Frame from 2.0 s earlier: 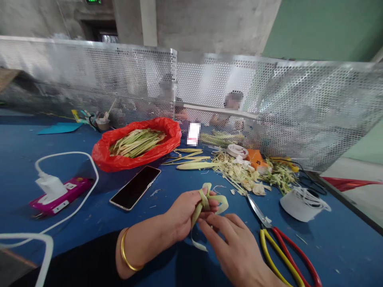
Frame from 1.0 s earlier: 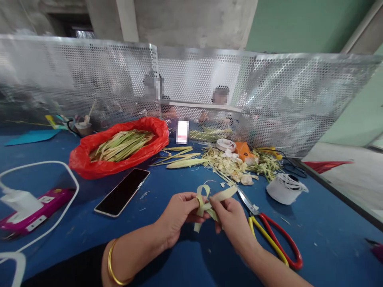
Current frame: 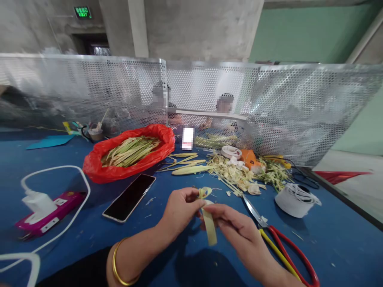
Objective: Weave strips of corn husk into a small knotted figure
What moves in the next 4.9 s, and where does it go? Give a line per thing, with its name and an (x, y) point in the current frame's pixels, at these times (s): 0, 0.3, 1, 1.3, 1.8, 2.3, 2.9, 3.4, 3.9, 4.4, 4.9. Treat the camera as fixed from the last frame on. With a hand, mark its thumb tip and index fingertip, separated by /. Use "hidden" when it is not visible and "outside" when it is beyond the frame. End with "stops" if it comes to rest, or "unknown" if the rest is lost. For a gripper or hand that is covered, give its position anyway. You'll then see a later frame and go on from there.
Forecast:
pale green knotted corn husk strips: (205, 204) (215, 210) (211, 207) (198, 196) (201, 199) (206, 204) (211, 209) (212, 210) (215, 225) (221, 237) (229, 255)
left hand: (208, 201)/(207, 199) (216, 221)/(220, 222) (218, 209)/(216, 208) (205, 196)/(201, 198) (206, 203)/(205, 204) (212, 209)/(208, 204) (210, 216)/(210, 213) (215, 216)/(212, 213) (213, 230)/(216, 231) (218, 245)/(223, 254) (228, 268)/(229, 275)
right hand: (215, 217)/(204, 213) (222, 203)/(220, 211) (216, 201)/(217, 214) (218, 204)/(213, 196) (219, 210)/(214, 202) (225, 198)/(224, 211) (214, 208)/(225, 227) (213, 214)/(219, 215) (217, 208)/(217, 216) (216, 209)/(218, 218) (233, 190)/(233, 200)

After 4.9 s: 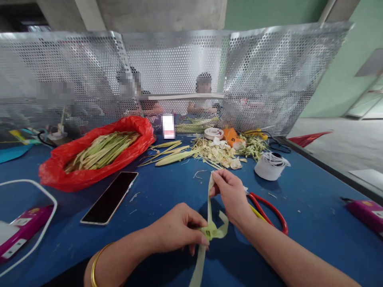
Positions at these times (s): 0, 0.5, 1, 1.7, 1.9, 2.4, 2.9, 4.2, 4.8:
pale green knotted corn husk strips: (210, 230) (206, 222) (206, 226) (193, 201) (195, 199) (195, 196) (183, 183) (181, 184) (188, 190)
left hand: (210, 242)/(212, 247) (214, 221)/(211, 234) (216, 238)/(214, 242) (201, 200)/(201, 213) (201, 200)/(200, 212) (202, 202)/(201, 210) (192, 188)/(195, 187) (187, 182)/(185, 180) (196, 192)/(195, 196)
right hand: (211, 171)/(212, 180) (210, 172)/(210, 180) (201, 181)/(201, 188) (197, 192)/(201, 199) (202, 184)/(204, 190) (204, 180)/(206, 188) (234, 162)/(232, 166) (185, 215)/(191, 229) (193, 197)/(200, 210)

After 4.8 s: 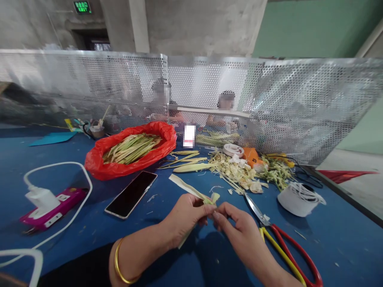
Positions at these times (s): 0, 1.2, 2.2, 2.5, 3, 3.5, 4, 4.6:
pale green knotted corn husk strips: (209, 203) (217, 218) (228, 249) (217, 217) (212, 200) (211, 199) (208, 199) (208, 204)
left hand: (219, 206)/(216, 211) (223, 222)/(219, 226) (237, 249)/(234, 263) (226, 213)/(226, 225) (220, 204)/(221, 208) (219, 202)/(216, 197) (215, 205)/(214, 201) (217, 206)/(211, 208)
right hand: (214, 211)/(220, 227) (220, 202)/(224, 215) (215, 213)/(220, 223) (227, 202)/(223, 202) (211, 212)/(210, 224) (211, 216)/(220, 235) (220, 207)/(220, 207) (216, 216)/(224, 233)

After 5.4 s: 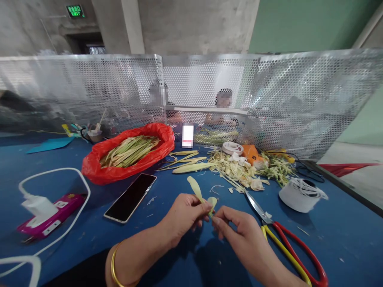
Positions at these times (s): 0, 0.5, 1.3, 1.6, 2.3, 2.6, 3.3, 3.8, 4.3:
pale green knotted corn husk strips: (208, 207) (217, 213) (206, 203) (204, 197) (202, 204) (208, 217) (201, 193) (198, 189) (197, 189)
left hand: (217, 203)/(212, 215) (222, 212)/(216, 220) (216, 200)/(210, 209) (212, 193)/(207, 203) (210, 204)/(206, 216) (216, 214)/(216, 227) (205, 191)/(210, 199) (203, 190)/(207, 192) (201, 191)/(205, 189)
right hand: (213, 216)/(220, 235) (220, 203)/(221, 212) (213, 208)/(216, 223) (210, 195)/(213, 211) (207, 186)/(212, 205) (203, 194)/(206, 203) (216, 188)/(212, 190) (198, 200)/(196, 209) (207, 196)/(208, 196)

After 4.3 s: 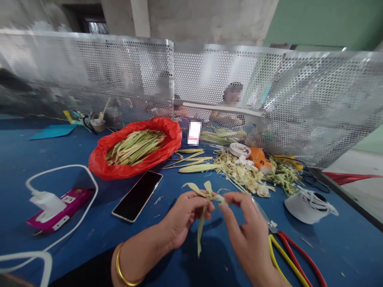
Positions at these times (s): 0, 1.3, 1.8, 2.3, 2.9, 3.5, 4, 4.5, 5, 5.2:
pale green knotted corn husk strips: (209, 197) (213, 206) (220, 230) (200, 198) (198, 195) (211, 203) (212, 200) (202, 194) (214, 206) (216, 204)
left hand: (214, 200)/(217, 196) (222, 202)/(214, 215) (225, 226)/(216, 242) (209, 188)/(211, 197) (200, 186)/(204, 186) (213, 194)/(217, 204) (217, 208)/(216, 199) (205, 190)/(203, 189) (219, 210)/(223, 213) (223, 212)/(222, 212)
right hand: (220, 205)/(220, 204) (216, 203)/(210, 196) (222, 198)/(224, 203) (209, 219)/(199, 219) (208, 215)/(201, 204) (219, 200)/(217, 207) (218, 197)/(219, 208) (212, 212)/(200, 205) (220, 198)/(221, 209) (221, 198)/(224, 211)

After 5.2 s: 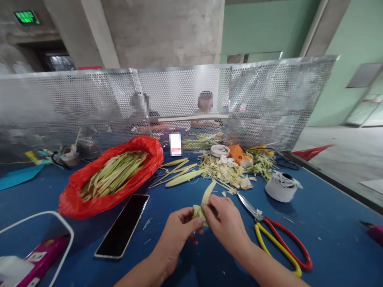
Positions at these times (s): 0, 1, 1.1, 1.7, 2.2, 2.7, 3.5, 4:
pale green knotted corn husk strips: (201, 211) (196, 212) (198, 214) (197, 212) (200, 214) (199, 215) (199, 214) (212, 235)
left hand: (207, 217)/(209, 217) (198, 208)/(198, 208) (199, 208)/(197, 207) (199, 211)/(197, 209) (200, 214)/(196, 212) (201, 216)/(197, 203) (199, 219)/(196, 199) (209, 241)/(206, 205)
right hand: (206, 204)/(211, 216) (214, 203)/(208, 205) (213, 208)/(206, 206) (204, 207)/(216, 221) (204, 212)/(214, 224) (202, 213)/(210, 225) (204, 209)/(205, 213) (205, 219)/(212, 228)

